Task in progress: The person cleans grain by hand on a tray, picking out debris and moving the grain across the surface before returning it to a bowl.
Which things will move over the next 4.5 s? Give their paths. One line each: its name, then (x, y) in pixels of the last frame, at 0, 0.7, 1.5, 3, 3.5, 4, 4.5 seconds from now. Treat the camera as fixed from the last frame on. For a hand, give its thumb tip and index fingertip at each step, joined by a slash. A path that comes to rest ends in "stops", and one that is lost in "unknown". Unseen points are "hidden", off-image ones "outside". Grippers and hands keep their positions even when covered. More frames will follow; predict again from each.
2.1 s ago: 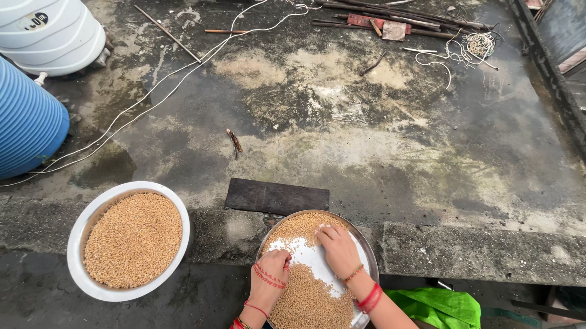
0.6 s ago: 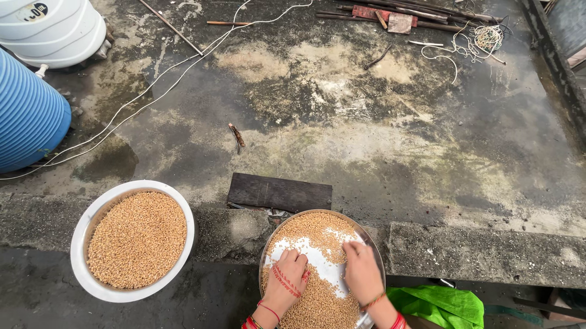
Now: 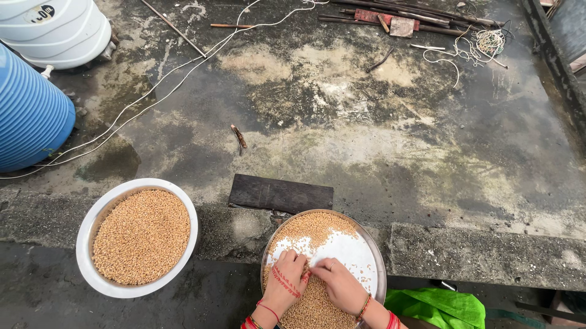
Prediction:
pile of wheat grains: (314, 302) (317, 297) (321, 297) (321, 302) (318, 301) (325, 306) (304, 303)
left hand: (306, 276)/(303, 265) (301, 275)/(299, 261) (303, 273)/(301, 259) (310, 277)/(308, 274) (298, 267)/(295, 257) (312, 287)/(313, 277) (289, 261)/(290, 254)
right hand: (332, 275)/(314, 263) (346, 244)/(337, 239) (356, 223)/(355, 216) (327, 261)/(319, 251) (337, 246)/(333, 240) (356, 254)/(352, 244) (307, 276)/(314, 244)

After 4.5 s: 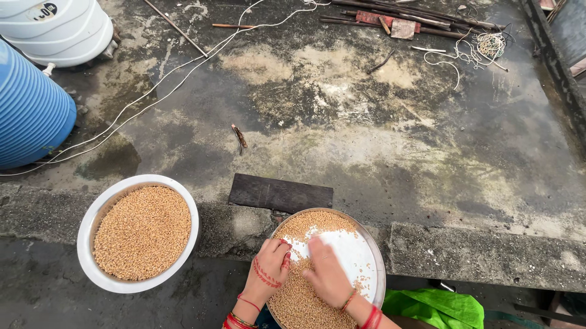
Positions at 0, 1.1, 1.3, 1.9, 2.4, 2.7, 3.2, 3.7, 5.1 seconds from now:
pile of wheat grains: (302, 297) (317, 301) (313, 301) (299, 314) (285, 285) (290, 285) (309, 306) (321, 300) (324, 296)
left hand: (287, 256)/(288, 250) (301, 287)/(304, 276) (298, 286)/(300, 277) (340, 301)/(339, 293) outside outside (323, 271)/(323, 256) (315, 289)/(311, 258) (317, 292)/(311, 257)
right hand: (305, 271)/(312, 240) (351, 251)/(348, 240) (333, 279)/(321, 266) (312, 268)/(309, 256) (315, 267)/(308, 255) (320, 265)/(313, 253) (345, 246)/(335, 225) (358, 251)/(349, 231) (353, 239)/(345, 223)

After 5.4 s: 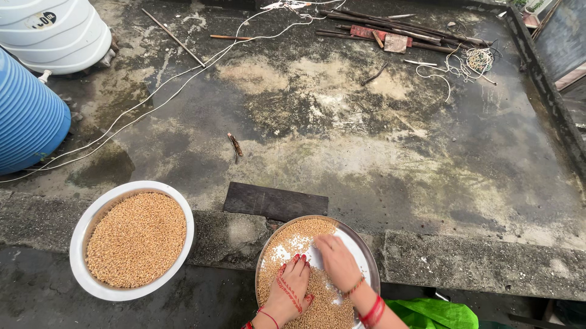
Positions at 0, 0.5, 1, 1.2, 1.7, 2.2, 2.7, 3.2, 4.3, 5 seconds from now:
pile of wheat grains: (320, 302) (318, 299) (316, 300) (318, 298) (308, 294) (304, 291) (304, 291) (306, 294) (305, 295) (302, 294)
left hand: (311, 299)/(305, 265) (313, 298)/(306, 265) (311, 297)/(306, 263) (310, 298)/(304, 265) (299, 289)/(291, 258) (295, 284)/(287, 257) (302, 290)/(295, 268) (303, 292)/(296, 274) (299, 289)/(295, 271) (287, 279)/(285, 266)
right hand: (324, 253)/(316, 240) (349, 245)/(348, 238) (337, 281)/(325, 262) (339, 262)/(330, 248) (326, 251)/(320, 238) (321, 244)/(316, 237) (339, 247)/(336, 238) (316, 234)/(318, 234) (325, 260)/(314, 245) (343, 239)/(336, 236)

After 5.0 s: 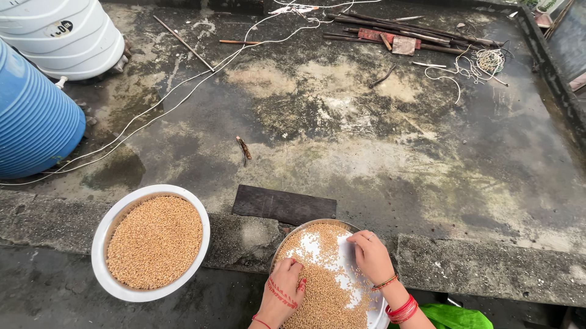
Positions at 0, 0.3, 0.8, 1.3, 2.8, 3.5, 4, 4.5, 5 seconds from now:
pile of wheat grains: (322, 298) (325, 300) (323, 299) (324, 300) (323, 296) (319, 297) (319, 296) (308, 303) (311, 294)
left hand: (302, 283)/(299, 269) (307, 283)/(303, 266) (301, 281)/(301, 260) (300, 278)/(302, 260) (303, 270)/(302, 258) (302, 272)/(300, 260) (296, 270)/(296, 260) (279, 268)/(277, 261) (276, 266)/(274, 259)
right hand: (357, 244)/(350, 240) (337, 250)/(333, 240) (344, 261)/(336, 246) (324, 241)/(324, 239) (346, 242)/(343, 235) (318, 240)/(322, 242) (350, 245)/(343, 233) (289, 267)/(284, 261) (355, 244)/(352, 240)

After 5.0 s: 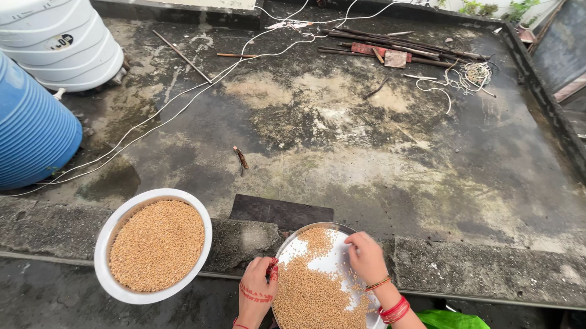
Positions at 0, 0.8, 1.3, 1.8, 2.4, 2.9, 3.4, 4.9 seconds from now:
pile of wheat grains: (309, 296) (308, 294) (303, 297) (310, 294) (311, 297) (325, 297) (321, 295) (311, 283)
left hand: (274, 270)/(272, 264) (279, 268)/(277, 263) (284, 266)/(283, 261) (282, 267)/(281, 261) (290, 266)/(288, 260) (314, 277)/(312, 262) (297, 275)/(299, 260) (285, 271)/(289, 253)
right hand: (351, 246)/(347, 243) (358, 235)/(358, 223) (310, 274)/(302, 268) (346, 245)/(342, 240) (324, 259)/(322, 254) (353, 225)/(349, 215) (318, 254)/(307, 241) (310, 256)/(302, 250)

